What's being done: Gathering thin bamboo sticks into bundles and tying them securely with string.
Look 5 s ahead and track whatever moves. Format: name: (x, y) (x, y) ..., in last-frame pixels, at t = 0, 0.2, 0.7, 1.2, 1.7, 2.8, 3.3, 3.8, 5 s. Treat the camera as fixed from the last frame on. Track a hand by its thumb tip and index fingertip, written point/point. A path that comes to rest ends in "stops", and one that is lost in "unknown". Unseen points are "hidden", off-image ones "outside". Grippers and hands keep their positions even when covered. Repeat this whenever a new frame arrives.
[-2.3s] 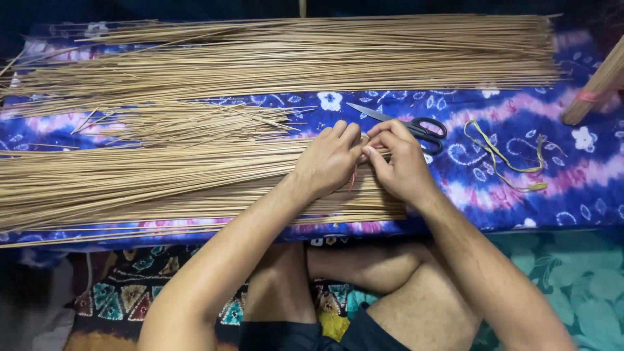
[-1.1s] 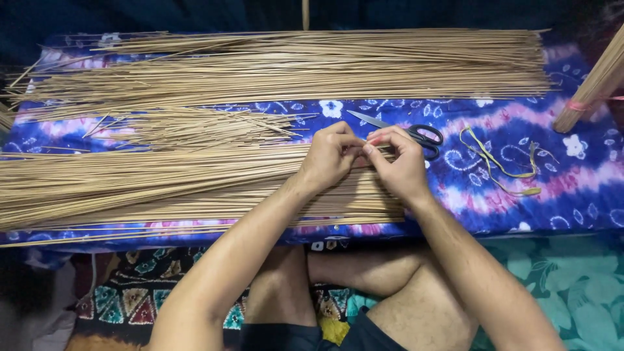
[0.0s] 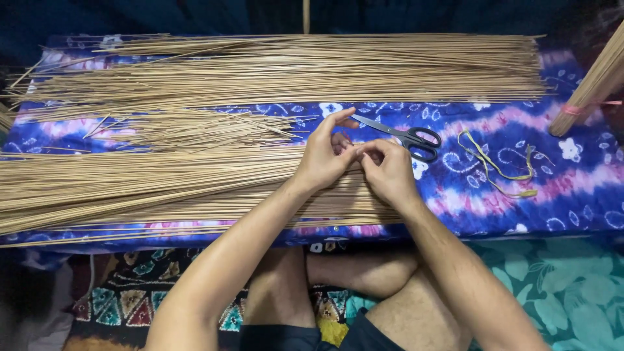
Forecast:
pink tying string: (357, 152) (359, 153) (370, 148) (363, 147) (357, 149) (360, 158) (359, 161) (361, 159) (354, 158)
left hand: (362, 149)/(353, 109) (362, 146)/(364, 105) (360, 139)/(367, 120) (347, 151)/(348, 151) (346, 161)/(354, 131) (350, 152)/(359, 138) (357, 150)/(364, 144) (346, 141)/(342, 143) (348, 141)/(346, 143)
right hand: (364, 160)/(358, 156) (362, 161)/(355, 160) (361, 154)/(355, 151) (360, 156)/(357, 153) (362, 151)/(357, 149) (365, 150)/(371, 155) (362, 152)/(368, 157) (364, 171)/(366, 174) (356, 167)/(359, 172)

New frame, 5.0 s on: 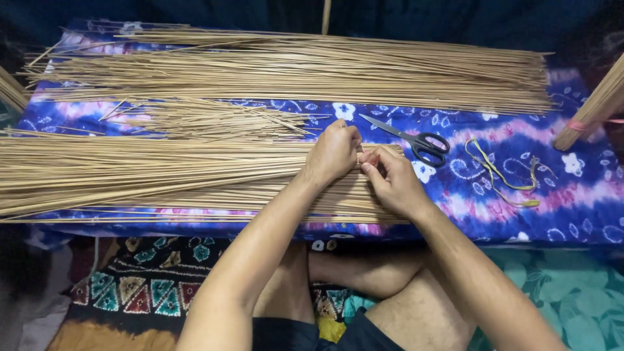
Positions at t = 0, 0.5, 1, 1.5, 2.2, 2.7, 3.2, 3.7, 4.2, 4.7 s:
pink tying string: (362, 160) (364, 143) (369, 150) (362, 150) (360, 151) (363, 153) (365, 157) (369, 159) (367, 165) (368, 166)
left hand: (356, 143)/(354, 145) (354, 145)/(355, 143) (366, 148)/(369, 138) (352, 150)/(353, 147) (352, 150)/(355, 149) (356, 157)/(363, 142) (359, 159)/(369, 132) stops
right hand: (364, 168)/(367, 173) (369, 158)/(368, 146) (366, 161)/(359, 154) (366, 152)/(363, 148) (364, 152)/(363, 148) (366, 157)/(364, 152) (368, 161)/(368, 153) (375, 162)/(372, 157) (371, 159)/(367, 156) (372, 157)/(371, 154)

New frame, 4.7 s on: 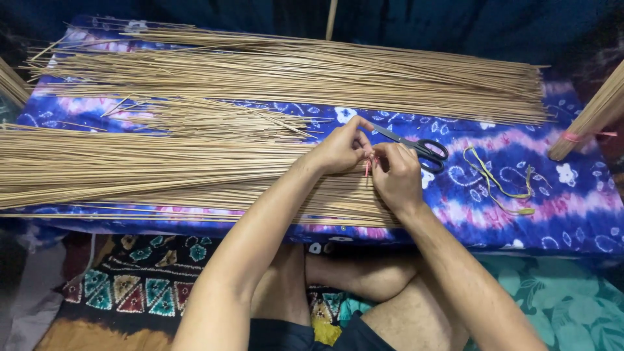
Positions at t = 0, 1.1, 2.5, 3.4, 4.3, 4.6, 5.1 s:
bundle of long bamboo sticks: (205, 163) (200, 161) (211, 205) (579, 102) (570, 100) (583, 97) (583, 89)
pink tying string: (370, 165) (368, 159) (397, 202) (545, 174) (544, 137) (554, 140) (544, 140)
left hand: (365, 156)/(372, 132) (350, 149)/(361, 128) (355, 199)/(355, 197) (479, 182)/(485, 170) (466, 182)/(468, 173) stops
right hand: (374, 156)/(373, 153) (386, 174)/(379, 148) (405, 227)/(397, 192) (522, 141)/(535, 160) (524, 115)/(524, 130) (529, 121)/(529, 136) (518, 126)/(551, 128)

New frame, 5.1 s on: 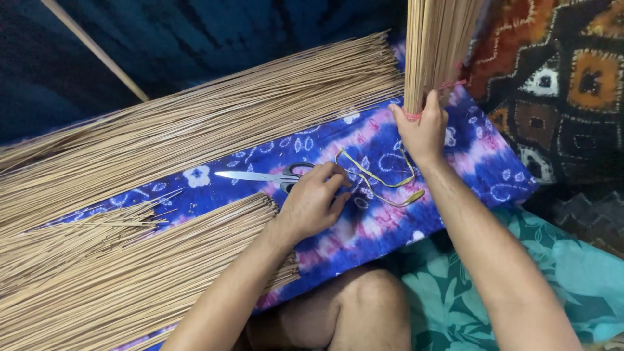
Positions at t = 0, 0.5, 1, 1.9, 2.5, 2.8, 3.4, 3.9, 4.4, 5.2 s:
bundle of long bamboo sticks: (421, 54) (423, 57) (293, 203) stops
flat pile of long bamboo sticks: (132, 287) (132, 287) (132, 287) (98, 296) (101, 297) (98, 298) (87, 302) (91, 300) stops
left hand: (347, 197)/(345, 189) (344, 199)/(341, 192) (246, 244)/(235, 226) (213, 312)/(175, 247) (214, 311)/(175, 248) (213, 310)/(174, 250) (212, 308)/(173, 251) (135, 270)/(109, 270) (126, 263)/(103, 264) (214, 312)/(176, 251)
right hand: (387, 108)/(417, 99) (392, 110)/(421, 90) (287, 251)/(303, 184) (252, 285)/(239, 207) (264, 295)/(234, 221) (263, 291)/(232, 220) (250, 291)/(232, 224) stops

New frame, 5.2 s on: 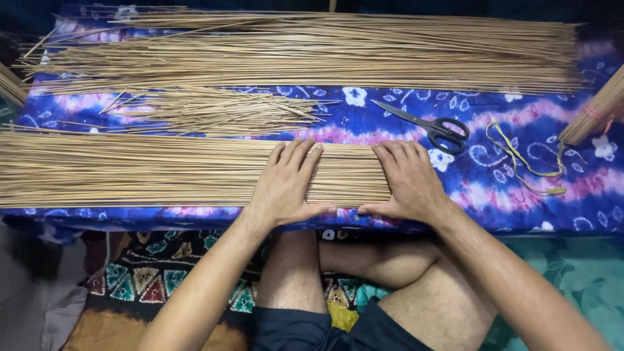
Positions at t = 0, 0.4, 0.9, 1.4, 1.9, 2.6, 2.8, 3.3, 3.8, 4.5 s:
flat pile of long bamboo sticks: (200, 172) (195, 173) (195, 172) (209, 171) (215, 174) (229, 176) (229, 175) (222, 176) stops
left hand: (335, 212)/(319, 148) (302, 162)/(282, 137) (261, 143)/(238, 142) (357, 209)/(342, 148) stops
right hand: (360, 209)/(372, 145) (361, 210)/(371, 146) (361, 211)/(372, 146) (358, 209)/(372, 145) (426, 168)/(408, 131) (476, 155)/(436, 121) (475, 149)/(437, 118) (418, 155)/(418, 147) (413, 166)/(414, 162) (430, 150)/(425, 144)

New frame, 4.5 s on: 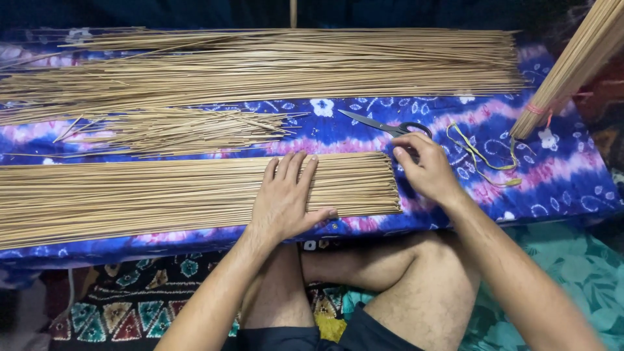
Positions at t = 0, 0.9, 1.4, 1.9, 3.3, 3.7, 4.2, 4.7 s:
flat pile of long bamboo sticks: (195, 194) (200, 193) (198, 194) (202, 193) stops
right hand: (396, 151)/(391, 146) (415, 157)/(392, 131) (411, 161)/(393, 131) (405, 158)/(388, 128) (431, 175)/(404, 136) (439, 164)/(409, 129) (451, 182)/(417, 145) (449, 186)/(415, 149)

